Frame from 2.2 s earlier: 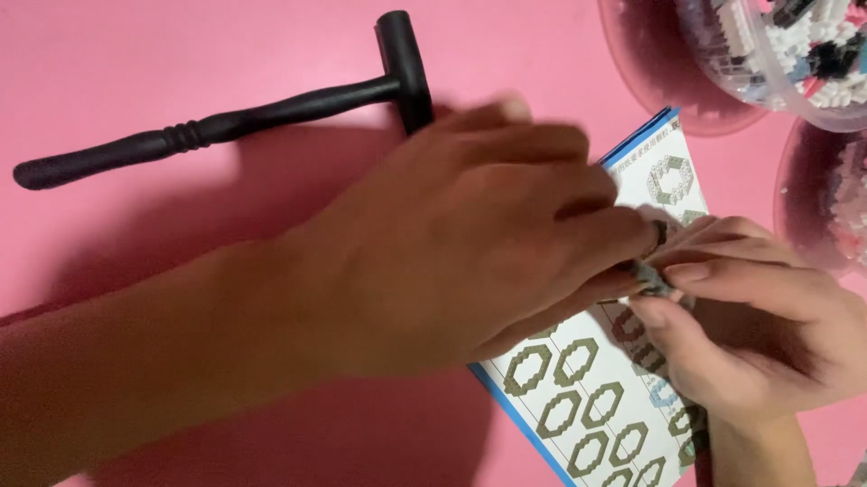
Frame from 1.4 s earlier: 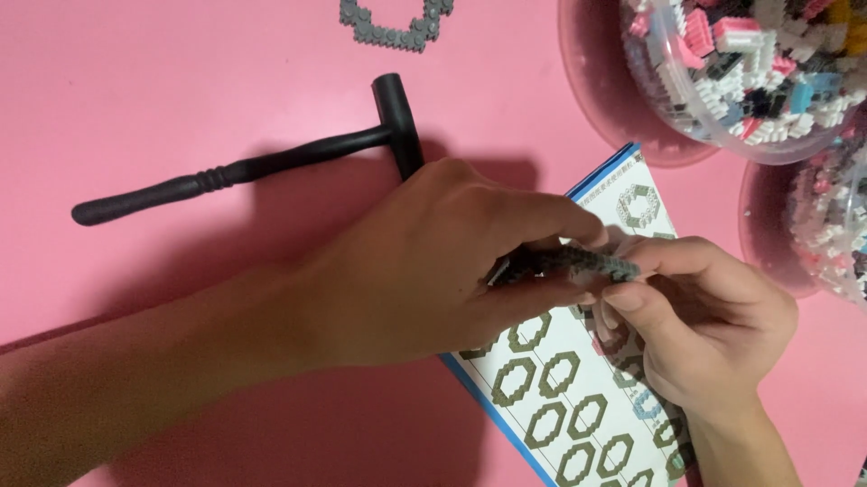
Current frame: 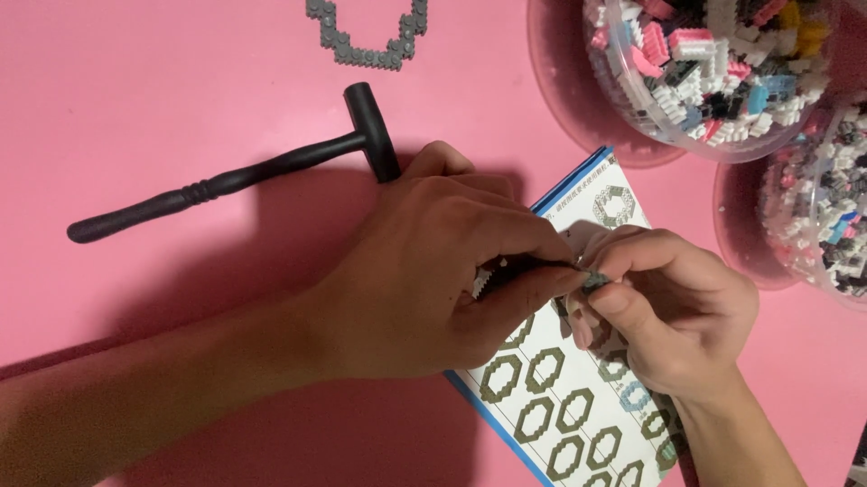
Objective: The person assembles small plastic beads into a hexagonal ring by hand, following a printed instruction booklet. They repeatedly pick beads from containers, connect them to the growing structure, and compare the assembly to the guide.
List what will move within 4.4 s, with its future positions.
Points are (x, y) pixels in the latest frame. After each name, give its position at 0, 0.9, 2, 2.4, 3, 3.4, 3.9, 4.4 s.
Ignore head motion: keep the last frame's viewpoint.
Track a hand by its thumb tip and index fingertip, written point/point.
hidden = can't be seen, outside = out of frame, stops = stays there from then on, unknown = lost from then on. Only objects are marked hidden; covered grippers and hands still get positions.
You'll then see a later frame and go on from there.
partly built gray bead ring: (558, 272) (548, 254) (517, 250) (523, 237) (568, 277) (585, 267) (585, 263) (580, 259)
left hand: (577, 273)/(549, 302) (567, 256)/(535, 279) (557, 242)/(508, 281) (576, 235)/(557, 263) (594, 309)/(608, 223) (601, 300)/(596, 276) (594, 284)/(599, 272) (587, 273)/(587, 269)
right hand: (600, 295)/(598, 277) (586, 272)/(587, 257) (586, 284)/(582, 279) (625, 282)/(640, 262) (619, 308)/(614, 285) (653, 286)/(631, 271) (635, 279)/(615, 259) (622, 276)/(614, 260)

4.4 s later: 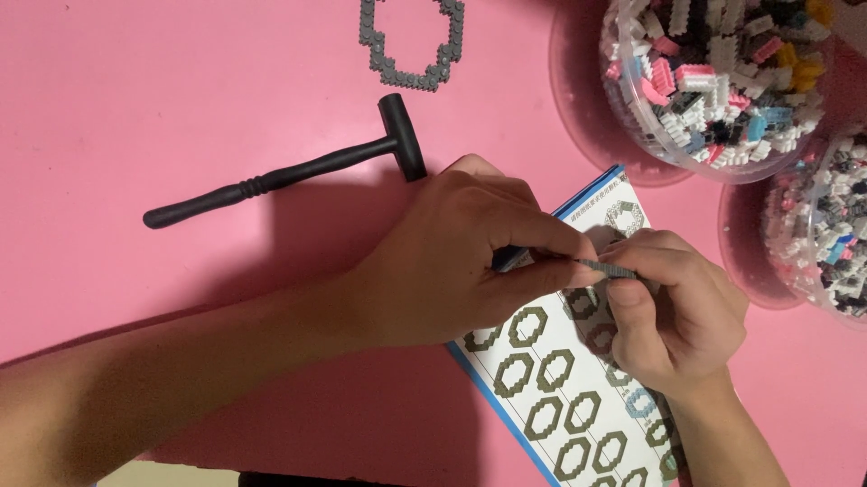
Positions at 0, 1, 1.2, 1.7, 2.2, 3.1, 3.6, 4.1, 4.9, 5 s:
partly built gray bead ring: (585, 264) (595, 268) (603, 269) (622, 248) (537, 269) (516, 250) (521, 237) (526, 234) stops
left hand: (590, 274)/(590, 272) (578, 221)/(603, 224) (586, 244)/(601, 231) (548, 280)/(516, 246) (547, 244)/(570, 237) (519, 288)/(510, 272) (524, 275)/(523, 240) (516, 280)/(511, 245) (518, 278)/(519, 242) (522, 276)/(517, 244)
right hand: (623, 282)/(616, 268) (621, 287)/(631, 265) (641, 289)/(642, 262) (697, 257)/(676, 248) (591, 244)/(590, 238) outside outside outside outside outside

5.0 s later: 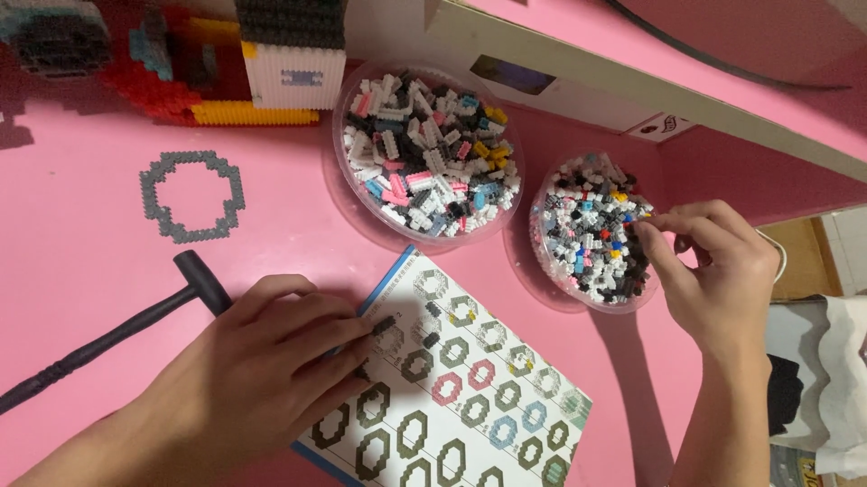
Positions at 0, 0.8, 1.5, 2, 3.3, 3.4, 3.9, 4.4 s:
partly built gray bead ring: (371, 335) (378, 336) (371, 343) (373, 357) (403, 399) (402, 399) (399, 399) (409, 391)
small dark gray bead: hidden hidden (599, 260) (448, 385) (426, 366) stops
left hand: (372, 372)/(364, 343) (382, 366)/(374, 340) (368, 354)/(371, 312) (384, 361)/(365, 342) (389, 379)/(396, 373) (389, 383)/(401, 366) (386, 378)/(401, 364) (389, 391)/(378, 405)
right hand: (645, 221)/(649, 230) (609, 275)/(605, 267) (609, 263)/(611, 259) (467, 406)/(461, 381) (431, 376)/(433, 367) (429, 377)/(431, 365) stops

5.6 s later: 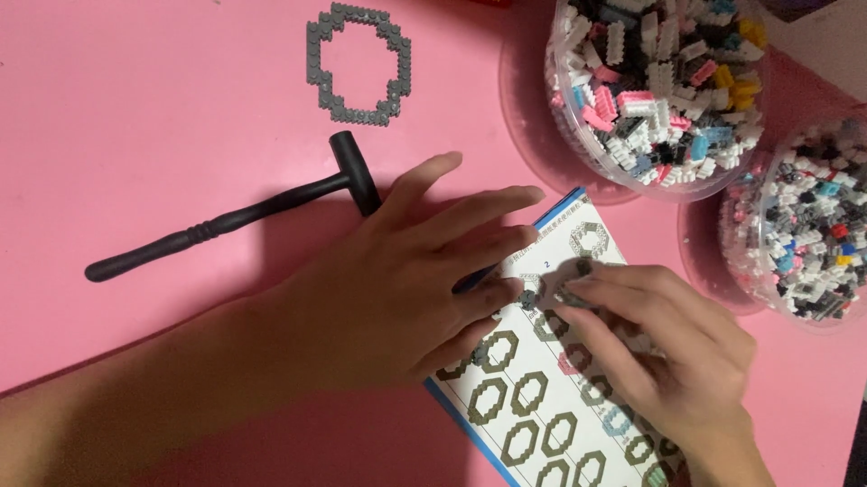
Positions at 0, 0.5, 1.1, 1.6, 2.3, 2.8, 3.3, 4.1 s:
right hand: (561, 315)/(579, 294) (526, 342)/(542, 305) (529, 358)/(553, 304) (543, 335)/(550, 297) (536, 329)/(546, 297) (539, 327)/(547, 297) (539, 323)/(548, 296) (535, 325)/(539, 295)

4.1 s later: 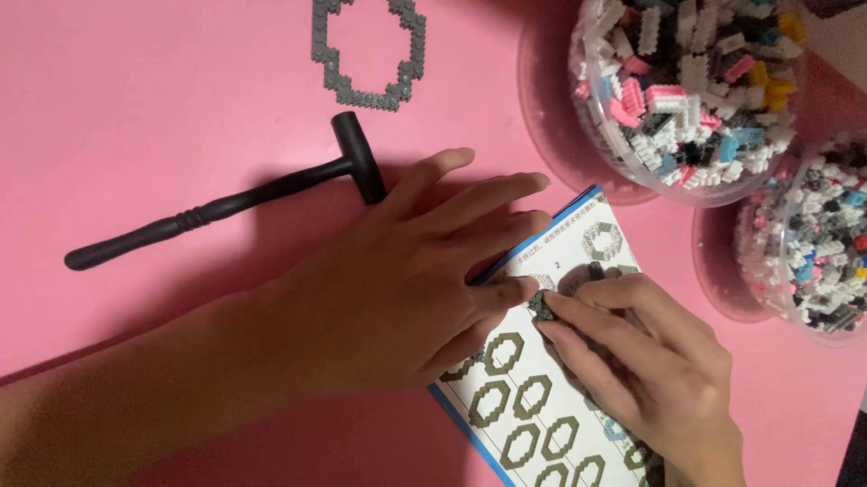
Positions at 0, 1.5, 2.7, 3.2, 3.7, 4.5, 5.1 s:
blue-edged instruction booklet: (562, 368) (562, 368) (535, 365) (502, 322) stops
partly built gray bead ring: (528, 308) (563, 282) (548, 221) (548, 221) (513, 196) (515, 193) (526, 198)
left hand: (498, 308)/(523, 294) (527, 265)/(564, 241) (508, 290)/(509, 179) (527, 273)/(509, 165) (492, 199)/(483, 186) (504, 180)/(490, 193) (505, 173)/(486, 195)
right hand: (548, 330)/(554, 299) (560, 289)/(567, 266) (643, 199)/(629, 193) (542, 258)/(553, 238) (535, 228)/(541, 209) (521, 237)/(523, 210) (537, 213)/(534, 190)

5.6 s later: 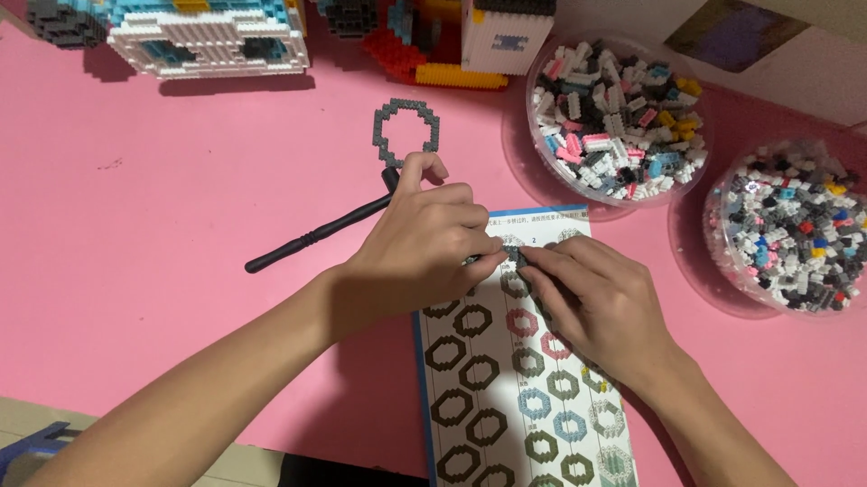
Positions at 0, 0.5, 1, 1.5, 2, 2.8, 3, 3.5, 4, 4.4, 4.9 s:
blue-edged instruction booklet: (518, 352) (518, 352) (518, 352) (518, 352) (528, 354) (535, 350) (533, 347) (515, 358) (558, 281) (607, 264) (606, 280)
partly built gray bead ring: (504, 253) (502, 254) (520, 238) (513, 181) (504, 162) (457, 217) (460, 220) (436, 201) (455, 165) (492, 277) (470, 268)
left hand: (498, 240)/(484, 258) (500, 239)/(486, 256) (510, 242)/(498, 238) (487, 179)/(483, 182) (490, 159)/(496, 149) (484, 242)/(461, 218) (490, 228)/(478, 217) (484, 233)/(483, 238) (507, 197)/(478, 113) (537, 290)/(531, 235) (520, 251)/(478, 264)
right hand: (529, 263)/(524, 254) (515, 268)/(521, 258) (531, 260)/(550, 241) (517, 263)/(529, 241) (546, 271)/(569, 245) (601, 245)/(609, 249) (602, 238)/(591, 218) (571, 261)/(620, 289) (674, 233)/(678, 243) (700, 199)/(805, 199) (729, 190)/(780, 186)

